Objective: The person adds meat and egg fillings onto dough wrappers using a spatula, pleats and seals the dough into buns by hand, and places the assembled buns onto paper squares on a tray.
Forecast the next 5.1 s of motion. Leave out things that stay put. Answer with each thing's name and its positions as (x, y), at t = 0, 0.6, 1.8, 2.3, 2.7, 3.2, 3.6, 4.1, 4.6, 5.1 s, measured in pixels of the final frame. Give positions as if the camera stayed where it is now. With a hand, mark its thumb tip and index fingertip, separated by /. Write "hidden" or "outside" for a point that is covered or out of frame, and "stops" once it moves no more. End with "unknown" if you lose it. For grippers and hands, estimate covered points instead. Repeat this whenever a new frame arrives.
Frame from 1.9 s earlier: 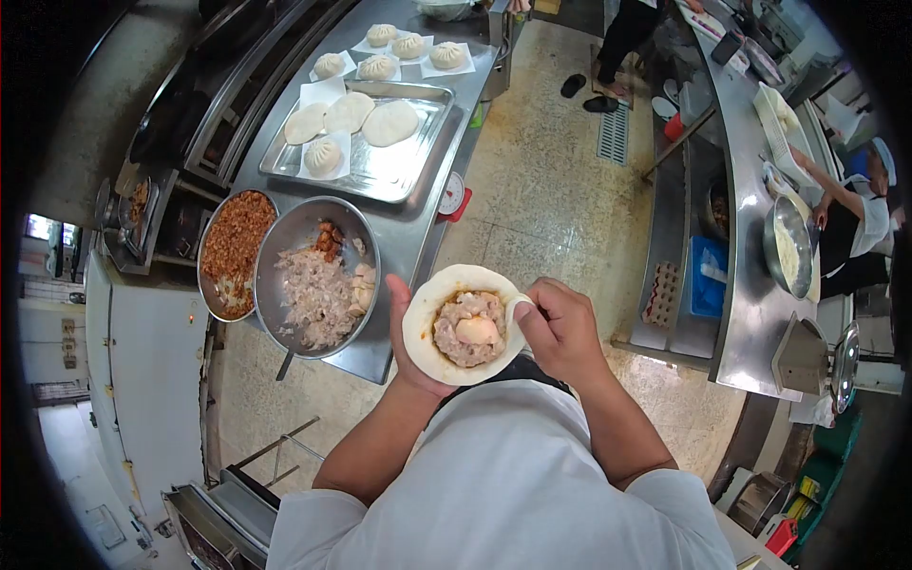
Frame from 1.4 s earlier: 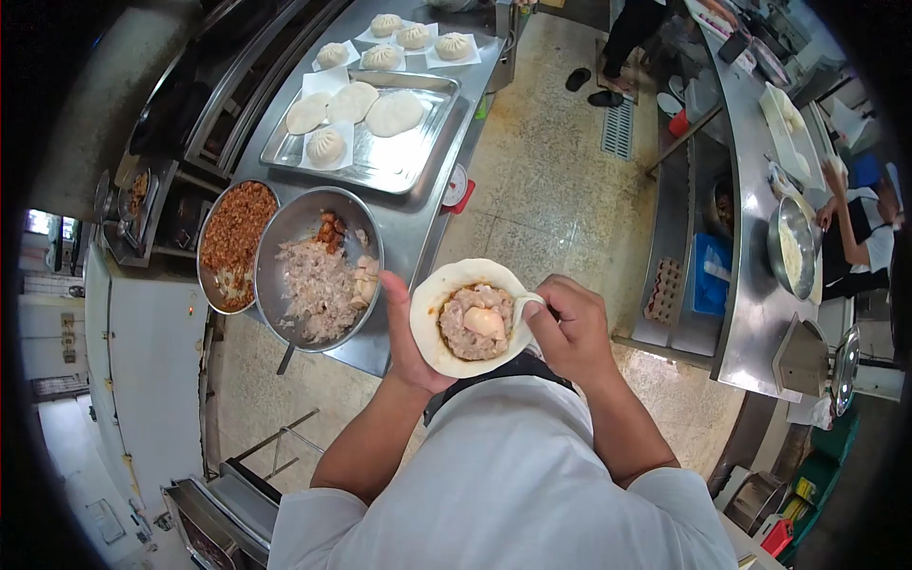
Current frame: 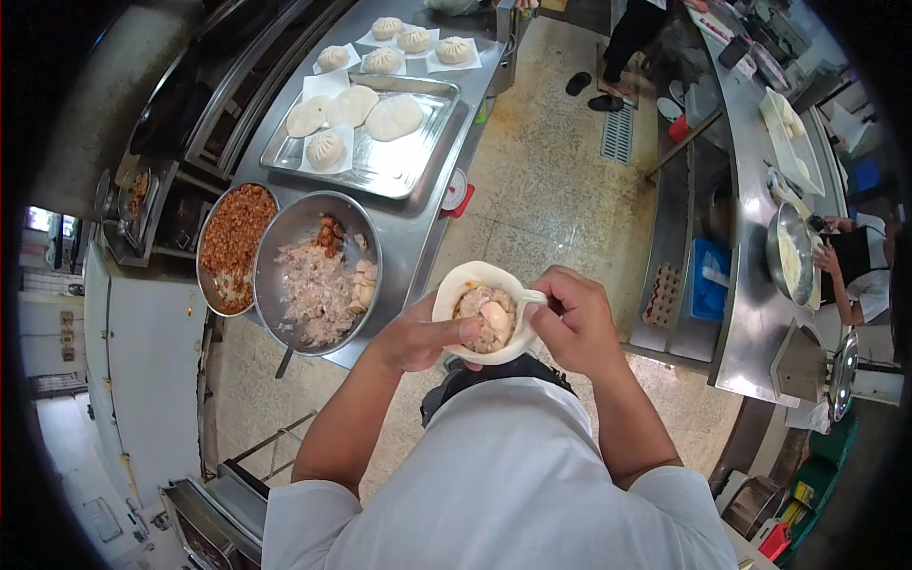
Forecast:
pleated stuffed bun: (483, 312) (488, 312) (483, 312) (484, 308) (486, 308) (492, 298) (519, 293) (556, 292) (543, 280) (476, 228)
left hand: (477, 329)/(497, 288) (495, 330)/(502, 287) (498, 317)/(501, 294) (498, 313)/(494, 298) (420, 266)/(492, 269) (441, 255)/(508, 261) (472, 251)/(532, 256) (487, 248)/(558, 258) (476, 249)/(541, 257) (409, 197)/(491, 198)
right hand: (532, 307)/(531, 299) (533, 301)/(536, 293) (519, 293)/(520, 285) (513, 296)/(514, 289) (513, 284)/(517, 277) (526, 288)/(526, 277) (555, 283)/(552, 269) (596, 286)/(593, 278) (583, 272)/(582, 261) (518, 234)/(513, 218)

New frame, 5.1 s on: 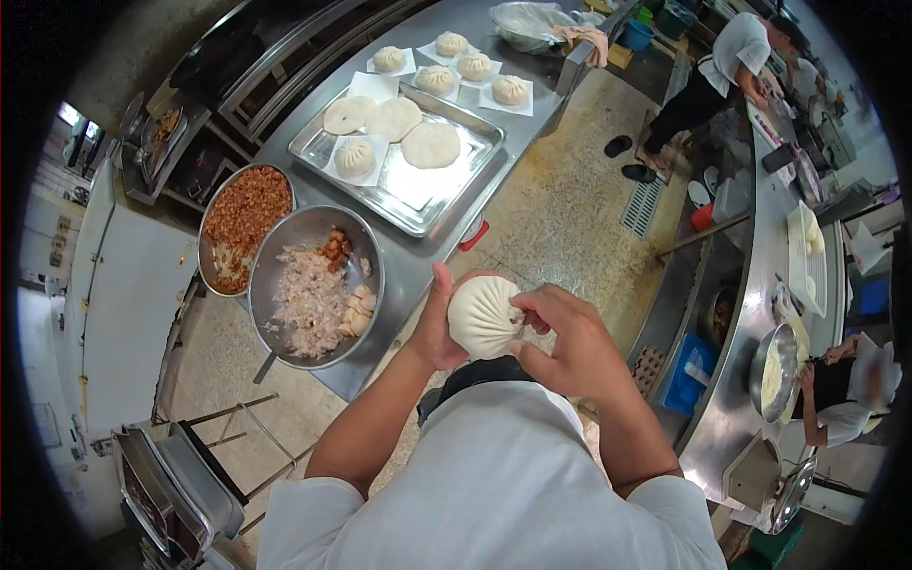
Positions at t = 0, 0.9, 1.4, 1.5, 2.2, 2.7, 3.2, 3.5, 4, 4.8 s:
pleated stuffed bun: (484, 315) (517, 213) (500, 178) (488, 173) (456, 213) (479, 247) (390, 165) (399, 147) (429, 136) (518, 90)
left hand: (427, 262)/(506, 282) (443, 198)/(514, 182) (433, 183)/(490, 154) (421, 180)/(477, 150) (399, 247)/(427, 194) (438, 300)/(437, 235) (339, 210)/(350, 157) (356, 175)/(368, 149) (375, 159)/(389, 158) (387, 128)/(364, 126)
right hand: (522, 338)/(522, 321) (552, 204)/(548, 186) (527, 164)/(519, 150) (512, 159)/(506, 143) (482, 64)/(479, 68) (302, 261)/(332, 295) (385, 83)/(364, 105) (398, 108)/(377, 134) (438, 136)/(405, 131) (527, 63)/(500, 88)

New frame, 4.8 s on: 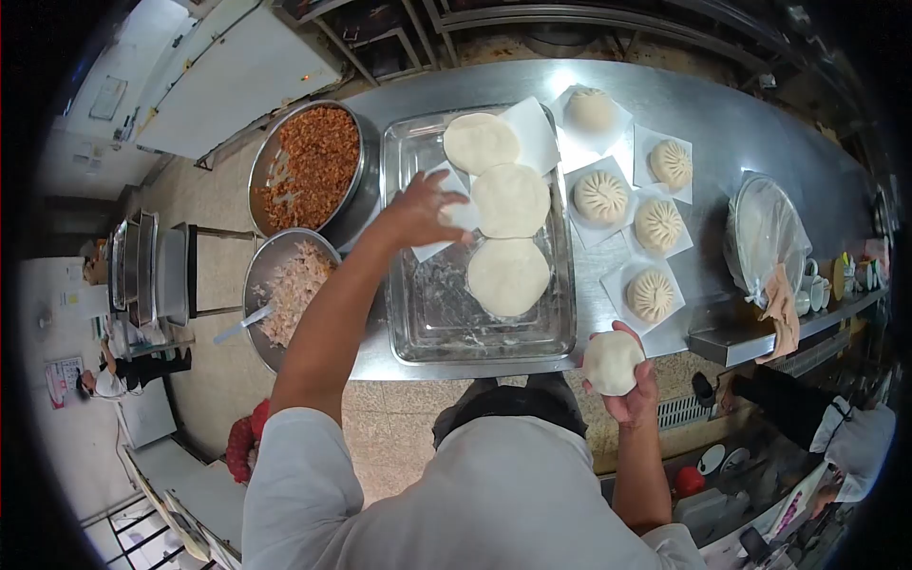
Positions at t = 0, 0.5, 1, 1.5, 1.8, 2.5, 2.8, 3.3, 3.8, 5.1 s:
pleated stuffed bun: (613, 362) (579, 363) (616, 380) (616, 375) (611, 373) (516, 320) (450, 322) stops
white paper square: (533, 134) (533, 134) (533, 140) (535, 142) (534, 138) (483, 293) (445, 312) stops
round dough wrapper: (507, 275) (507, 275) (507, 275) (507, 275) (507, 275) (507, 275) (507, 275) (507, 275) (506, 272) (385, 362)
left hand: (466, 235)/(459, 195) (529, 163)/(542, 136) (529, 121)/(547, 96) (527, 119)/(547, 106) (517, 116)/(517, 111) (450, 299)/(462, 264) (415, 316)/(421, 292) (394, 315)/(404, 294) (401, 335)/(411, 320) (290, 383)/(356, 321)
right hand: (654, 362)/(617, 322) (613, 364)/(581, 323) (646, 386)/(623, 346) (649, 381)/(622, 339) (643, 378)/(618, 337) (497, 348)/(519, 288) (438, 348)/(430, 302) (527, 333)/(548, 300) (508, 263)/(537, 245) (535, 351)/(520, 358)

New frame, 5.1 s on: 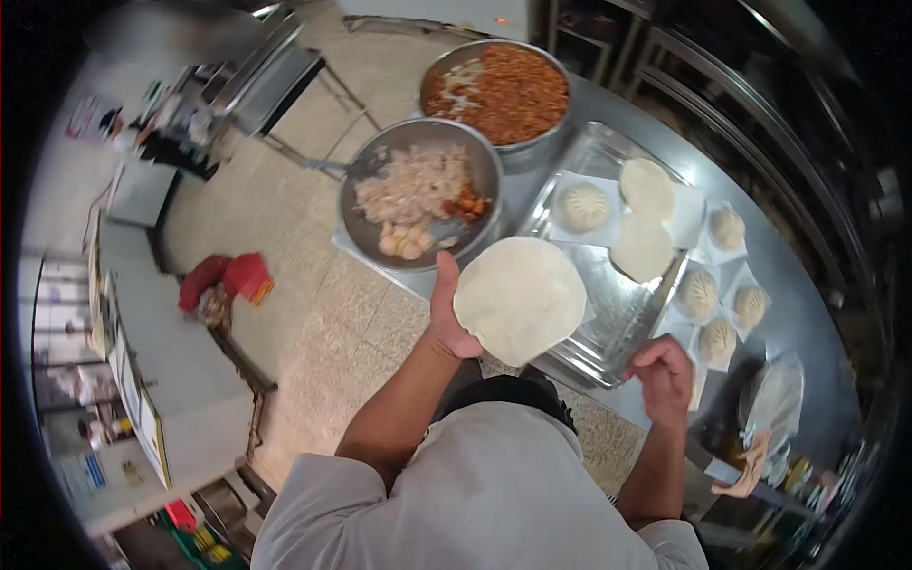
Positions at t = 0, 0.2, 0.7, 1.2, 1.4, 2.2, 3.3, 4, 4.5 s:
round dough wrapper: (519, 298) (416, 286) (280, 264) (262, 236) (258, 203) (331, 97) (404, 52) (424, 51) (431, 34)
flat metal spatula: (333, 167) (333, 167) (372, 175) (413, 186) (399, 165) (475, 96) (453, 75) (434, 105) (437, 74)
left hand: (419, 252)/(525, 246) (320, 286)/(405, 247) (233, 258)/(272, 237) (220, 228)/(255, 208) (224, 188)/(257, 173) (314, 67)/(348, 77) (406, 27)/(423, 46) (427, 29)/(442, 50) (433, 12)/(450, 30)
right hand: (644, 366)/(638, 364) (510, 350)/(498, 343) (297, 172)/(296, 154) (418, 198)/(427, 199) (396, 183)/(403, 188) (471, 103)/(479, 91) (442, 77)/(451, 73) (415, 97)/(427, 99) (413, 71)/(427, 62)

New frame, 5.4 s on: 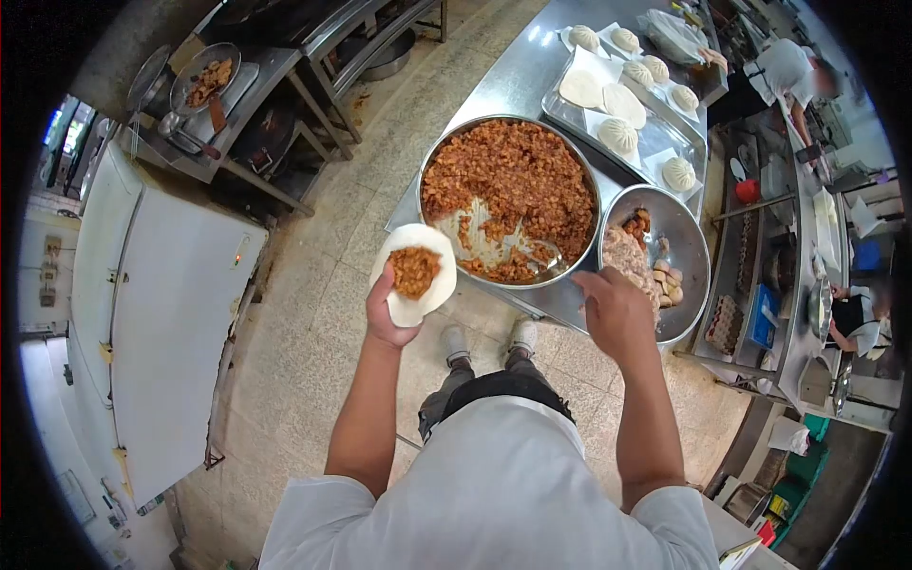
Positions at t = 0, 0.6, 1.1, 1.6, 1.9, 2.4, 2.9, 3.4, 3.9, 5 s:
round dough wrapper: (415, 274) (425, 292) (483, 250) (534, 277) (581, 303) (663, 321) (681, 333) (576, 293) (583, 273) (581, 233)
flat metal spatula: (550, 265) (533, 264) (539, 279) (620, 300) (613, 325) (690, 353) (725, 359) (693, 309) (613, 299) (653, 251)
left hand: (378, 264)/(409, 244) (389, 284)/(421, 261) (453, 247)/(477, 219) (504, 246)/(538, 236) (559, 264)/(590, 260) (654, 298)/(666, 284) (673, 324)/(682, 300) (568, 272)/(577, 254) (562, 249)/(587, 241) (567, 210)/(581, 205)
right hand: (596, 297)/(579, 280) (566, 292)/(554, 282) (588, 325)/(582, 307) (643, 361)/(649, 342) (633, 382)/(639, 363) (701, 394)/(703, 378) (728, 400)/(732, 387) (714, 355)/(713, 340) (653, 352)/(653, 332) (661, 278)/(662, 268)

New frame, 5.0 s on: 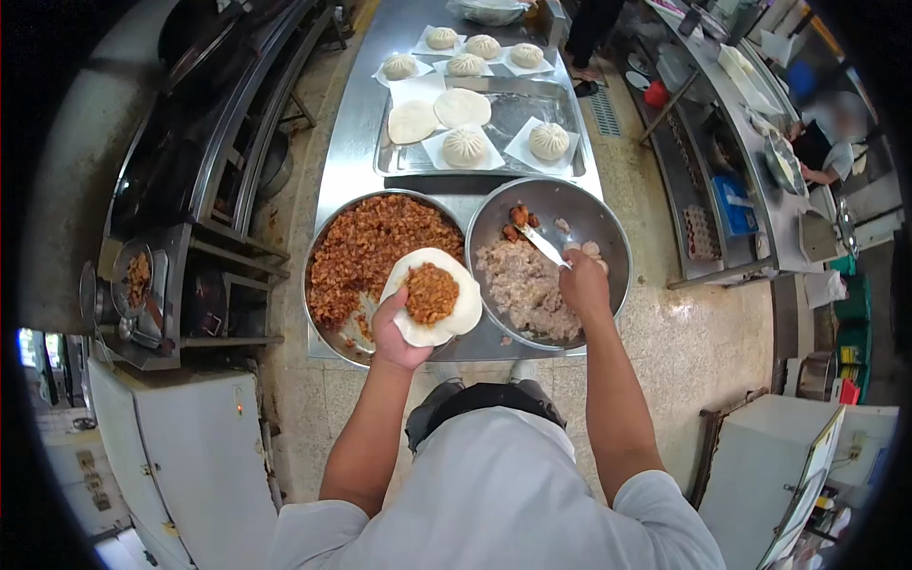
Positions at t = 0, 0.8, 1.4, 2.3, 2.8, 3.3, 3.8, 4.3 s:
round dough wrapper: (432, 296) (352, 258) (422, 288) (481, 269) (481, 295) (436, 305) (467, 357) (472, 354)
flat metal spatula: (543, 247) (543, 244) (525, 249) (522, 286) (508, 318) (569, 317) (581, 298) (559, 320)
reddish-brown meat chunk: hidden (509, 223) (491, 219) (478, 269) (481, 293) (428, 301) (467, 366) (472, 366)
left hand: (400, 290)/(424, 265) (307, 269)/(326, 230) (379, 281)/(408, 255) (463, 260)/(480, 235) (457, 283)/(479, 261) (394, 297)/(430, 274) (431, 336)/(474, 325) (440, 332)/(484, 324)
right hand: (566, 269)/(563, 257) (569, 269)/(565, 258) (554, 274)/(551, 259) (572, 334)/(566, 317) (567, 356)/(556, 341) (611, 340)/(596, 321) (615, 328)/(609, 320) (585, 338)/(577, 328)

